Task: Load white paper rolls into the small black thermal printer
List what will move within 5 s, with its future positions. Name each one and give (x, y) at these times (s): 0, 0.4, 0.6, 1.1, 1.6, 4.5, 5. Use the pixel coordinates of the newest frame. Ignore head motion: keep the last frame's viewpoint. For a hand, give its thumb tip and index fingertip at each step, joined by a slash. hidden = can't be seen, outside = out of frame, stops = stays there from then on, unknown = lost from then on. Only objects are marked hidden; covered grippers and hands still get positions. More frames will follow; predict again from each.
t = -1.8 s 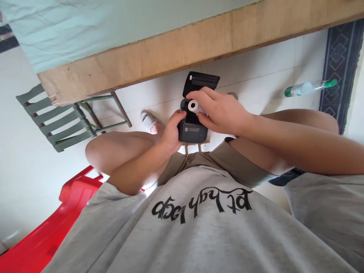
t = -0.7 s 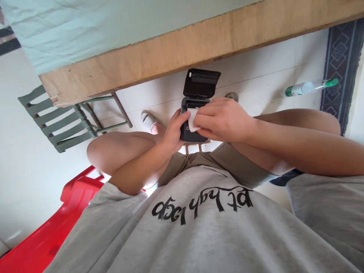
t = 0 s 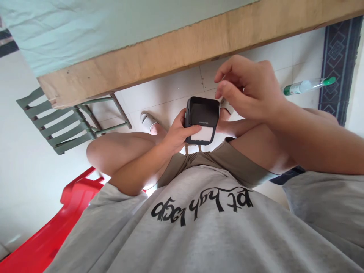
white paper roll: (202, 133) (199, 136) (197, 135) (197, 132) (198, 135) (190, 1) (190, 1)
left hand: (206, 124)/(195, 113) (200, 116)/(194, 114) (197, 116)/(190, 111) (182, 100)/(188, 113) (184, 107)/(189, 114) stops
right hand: (213, 88)/(210, 86) (198, 127)/(191, 100) (196, 127)/(189, 98) (197, 121)/(187, 96) (200, 128)/(186, 98) unknown

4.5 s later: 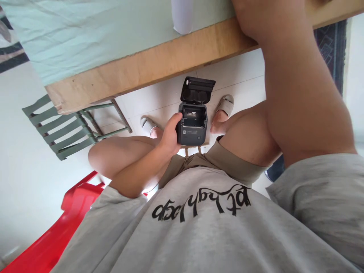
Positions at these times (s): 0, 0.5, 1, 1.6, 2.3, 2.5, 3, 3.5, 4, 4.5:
white paper roll: hidden (243, 41) (193, 126) (195, 109) (192, 115) (190, 114) (189, 114) (193, 116) (193, 116) (198, 120)
left hand: (182, 111)/(188, 116) (183, 110)/(188, 117) (184, 107)/(185, 116) (184, 107)/(185, 115) (183, 108)/(184, 117) (186, 109)/(184, 117) (194, 119)/(188, 117) (196, 119)/(189, 114) (195, 117)/(189, 113) (201, 121)/(191, 113)

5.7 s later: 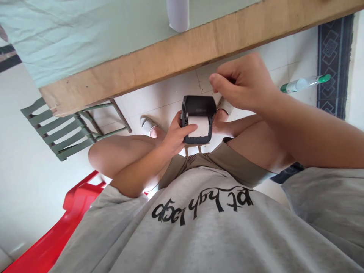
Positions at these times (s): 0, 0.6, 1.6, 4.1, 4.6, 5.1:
small black thermal printer: (198, 120) (195, 121) (195, 119) (191, 123) stops
left hand: (200, 125)/(189, 114) (194, 115)/(189, 112) (179, 102)/(189, 113) (177, 109)/(188, 116) stops
right hand: (208, 80)/(219, 93) (194, 126)/(185, 99) (195, 117)/(186, 97) unknown

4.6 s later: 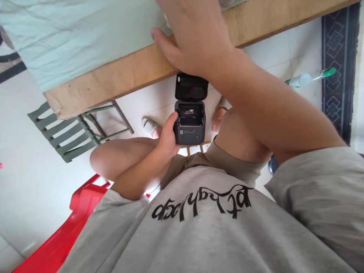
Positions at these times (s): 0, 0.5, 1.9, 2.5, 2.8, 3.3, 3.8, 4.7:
small black thermal printer: (190, 122) (190, 123) (194, 123) (192, 122) (193, 123) (193, 123) (194, 122) (196, 117)
white paper roll: (176, 13) (178, 12) (194, 110) (190, 112) (192, 111) (191, 113) (188, 112) (196, 117)
left hand: (176, 109)/(185, 116) (176, 108)/(185, 116) (179, 104)/(186, 113) (174, 107)/(182, 112) (179, 105)/(184, 113) (180, 104)/(184, 115) (194, 118)/(188, 115) (201, 119)/(190, 110)
right hand: (161, 30)/outside (176, 33)/outside (198, 112)/(189, 105) (196, 113)/(189, 108) (196, 112)/(191, 107) (195, 112)/(192, 112) (192, 123)/(198, 122) (200, 127)/(216, 118)

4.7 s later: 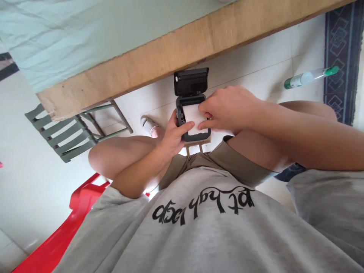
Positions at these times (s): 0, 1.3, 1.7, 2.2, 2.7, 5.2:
white paper roll: (194, 118) (199, 131) (196, 135) (196, 131) (195, 134) (123, 21)
left hand: (198, 121)/(187, 111) (201, 126)/(189, 110) (193, 118)/(189, 111) (175, 105)/(188, 109) (178, 105)/(184, 112) (178, 108)/(184, 116)
right hand: (198, 128)/(214, 119) (198, 100)/(194, 88) (193, 123)/(187, 100) (195, 122)/(182, 98) (197, 127)/(182, 101) (135, 56)/(105, 12)

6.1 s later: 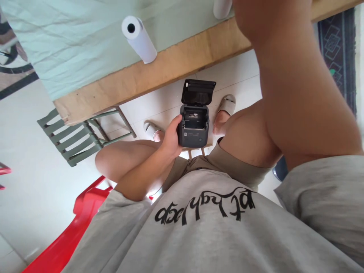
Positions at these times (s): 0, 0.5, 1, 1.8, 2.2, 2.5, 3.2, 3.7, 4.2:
white paper roll: (223, 8) hidden hidden (195, 109) (191, 114) (190, 115) (197, 123) (199, 123) (197, 137)
left hand: (181, 112)/(188, 119) (180, 112)/(188, 116) (179, 113)/(186, 118) (186, 110)/(186, 119) (186, 111)/(185, 120) (185, 111)/(185, 120) (200, 122)/(191, 117) (202, 125)/(192, 116) (196, 120)/(192, 115)

